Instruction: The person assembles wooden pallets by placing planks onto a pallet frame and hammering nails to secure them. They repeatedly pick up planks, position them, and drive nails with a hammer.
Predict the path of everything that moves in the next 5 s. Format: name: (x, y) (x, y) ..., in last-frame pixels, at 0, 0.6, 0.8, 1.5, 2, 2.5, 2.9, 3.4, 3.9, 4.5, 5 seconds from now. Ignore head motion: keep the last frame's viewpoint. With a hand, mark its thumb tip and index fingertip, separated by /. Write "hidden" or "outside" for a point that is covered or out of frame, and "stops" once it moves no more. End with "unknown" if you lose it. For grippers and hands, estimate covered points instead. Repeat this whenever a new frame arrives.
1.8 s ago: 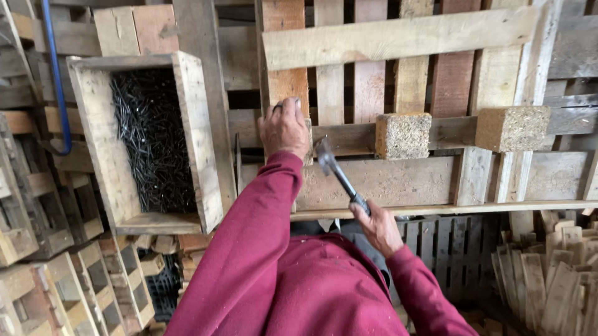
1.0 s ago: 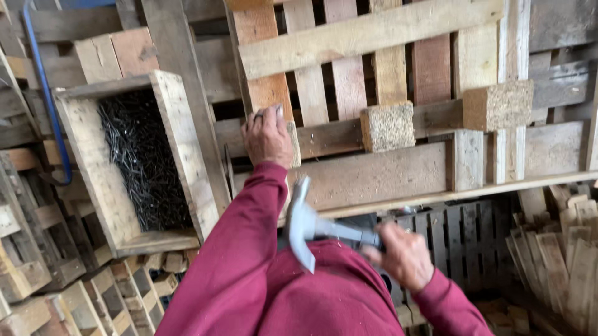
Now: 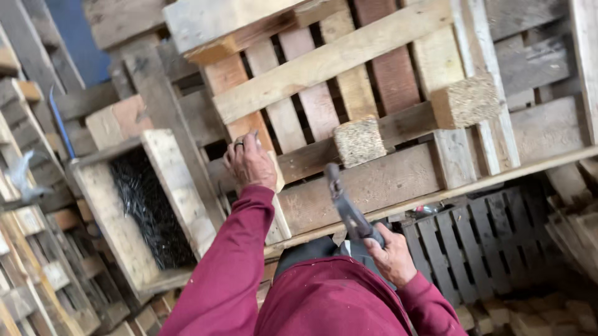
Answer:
claw hammer with black grip: (360, 224) (436, 215) (498, 221) (406, 189) (383, 219) (395, 225) (448, 185) (422, 197) (403, 111) (392, 77) (392, 77)
pale wooden plank: (335, 59) (335, 59) (335, 59) (335, 59) (335, 59) (335, 59) (335, 59) (335, 59) (335, 59) (323, 67) (357, 143)
left hand: (260, 140)/(259, 131) (346, 108)/(343, 105) (345, 110)/(343, 109) (343, 111)/(339, 114) (346, 105)/(342, 108) (345, 109)/(342, 114) (347, 109)/(343, 112) (349, 108)/(346, 111) (328, 86)/(322, 71) (322, 89)/(307, 56) (341, 175)/(326, 127)
right hand: (363, 238)/(372, 239) (428, 241)/(413, 247) (452, 233)/(428, 229) (400, 218)/(399, 211) (401, 241)/(415, 236) (419, 241)/(434, 233) (450, 210)/(436, 222) (418, 211)/(409, 222) (423, 142)/(439, 129) (470, 2)/(462, 4) (509, 93)/(502, 96)

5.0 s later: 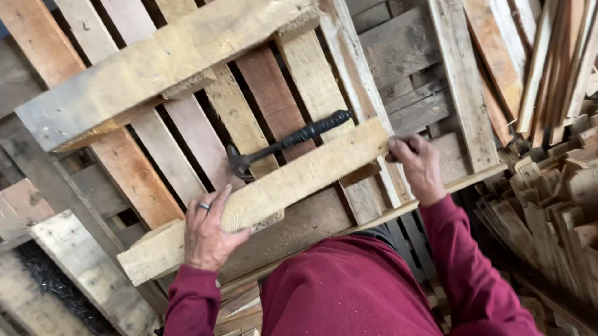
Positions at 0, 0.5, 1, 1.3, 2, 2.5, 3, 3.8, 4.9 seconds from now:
pale wooden plank: (262, 199) (261, 199) (256, 197) (256, 199) (205, 176) (55, 299) (247, 201) (250, 201) (253, 202)
left hand: (250, 231)/(229, 188) (258, 226)/(233, 191) (251, 222)/(233, 187) (250, 221)/(232, 187) (173, 236)/(105, 242) (139, 304)/(104, 243) (289, 202)/(293, 203) (291, 193)/(277, 159) (349, 169)/(328, 135)
right hand: (392, 141)/(390, 141) (380, 154)/(376, 148) (374, 153)/(374, 150) (372, 152)/(373, 149) (381, 144)/(377, 124) (335, 155)/(327, 148) (367, 144)/(376, 116) (369, 142)/(368, 140) (377, 134)/(376, 130)

